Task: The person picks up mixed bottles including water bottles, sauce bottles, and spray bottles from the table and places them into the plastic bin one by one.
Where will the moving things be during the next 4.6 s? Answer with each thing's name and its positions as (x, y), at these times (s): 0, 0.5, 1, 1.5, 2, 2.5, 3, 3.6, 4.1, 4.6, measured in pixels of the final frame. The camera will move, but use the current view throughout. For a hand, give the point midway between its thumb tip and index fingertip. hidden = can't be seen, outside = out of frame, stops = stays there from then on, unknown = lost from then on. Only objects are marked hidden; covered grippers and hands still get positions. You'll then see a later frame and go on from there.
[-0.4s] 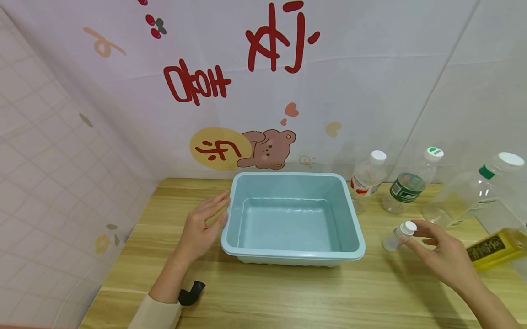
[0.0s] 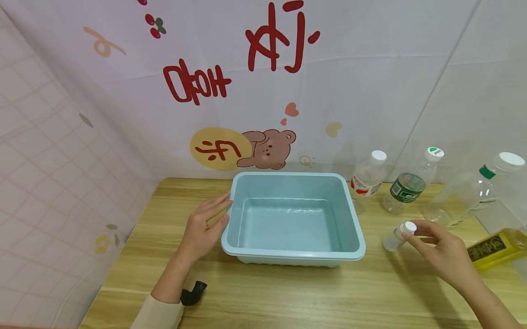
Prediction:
small clear bottle with white cap: (399, 237) (399, 237) (398, 237) (402, 233) (409, 223) (409, 210) (395, 193) (372, 181) (347, 173) (325, 165)
right hand: (410, 231) (409, 230) (409, 230) (416, 225) (425, 216) (428, 203) (414, 184) (386, 170) (361, 162) (331, 154)

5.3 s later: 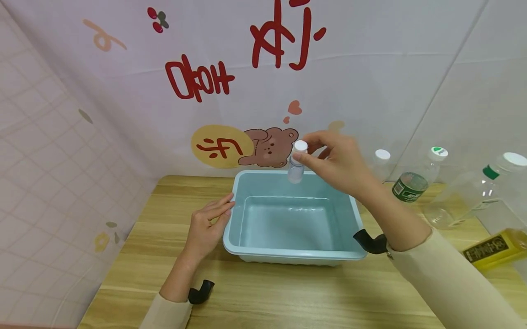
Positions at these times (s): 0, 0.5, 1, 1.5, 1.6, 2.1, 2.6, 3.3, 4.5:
small clear bottle with white cap: (297, 163) (277, 165) (271, 168) (265, 174) (263, 176) (258, 192) (259, 198) (259, 202) (260, 203)
right hand: (297, 153) (275, 155) (269, 159) (262, 166) (261, 168) (256, 186) (258, 192) (259, 198) (271, 189)

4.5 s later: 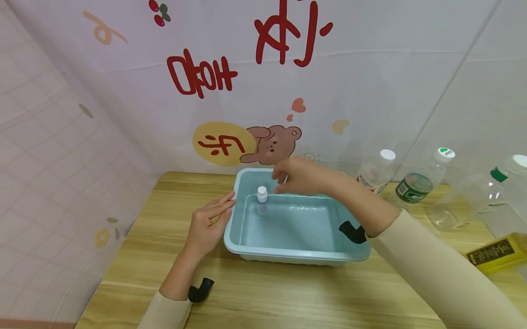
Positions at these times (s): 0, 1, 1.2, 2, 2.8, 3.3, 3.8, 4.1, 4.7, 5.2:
water bottle with red and white label: (374, 176) (374, 176) (374, 176) (374, 176) (372, 181) (372, 181) (372, 182) (376, 180) (385, 170) (392, 162)
right hand: (274, 189) (324, 168) (340, 165) (379, 151) (387, 157) (385, 161) (386, 164) (389, 161) (405, 144) (418, 131)

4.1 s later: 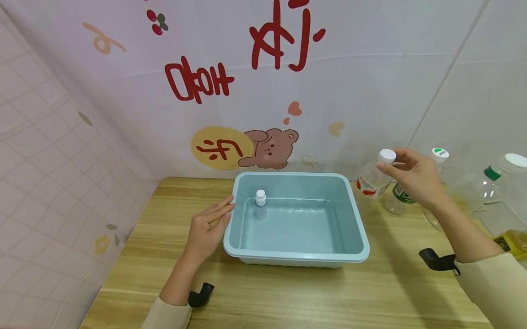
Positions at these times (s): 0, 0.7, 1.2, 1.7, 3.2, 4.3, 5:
water bottle with red and white label: (372, 181) (380, 170) (386, 163) hidden (306, 171) (287, 193) (288, 199)
right hand: (385, 162) (399, 144) (411, 132) unknown

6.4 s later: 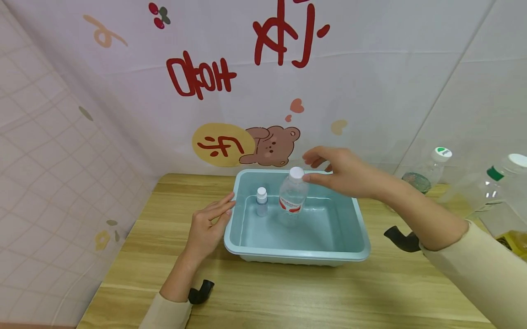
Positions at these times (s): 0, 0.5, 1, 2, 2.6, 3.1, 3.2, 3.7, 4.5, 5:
right hand: (306, 171) (344, 154) (390, 144) (435, 141) (444, 147) (438, 159) (439, 158) (443, 155) (446, 144) (448, 137)

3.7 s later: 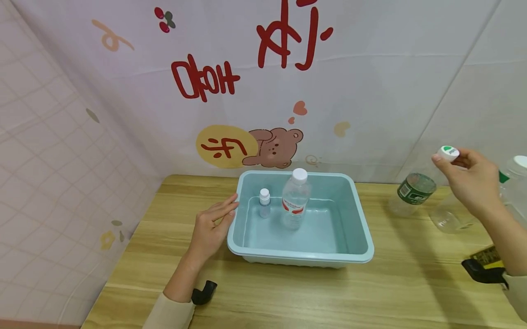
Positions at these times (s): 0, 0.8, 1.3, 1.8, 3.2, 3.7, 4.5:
water bottle with green label: (419, 185) (427, 180) hidden hidden (376, 162) (354, 173) (336, 189)
right hand: (447, 157) (450, 147) (452, 140) (452, 129) (415, 116) (383, 132) (348, 161)

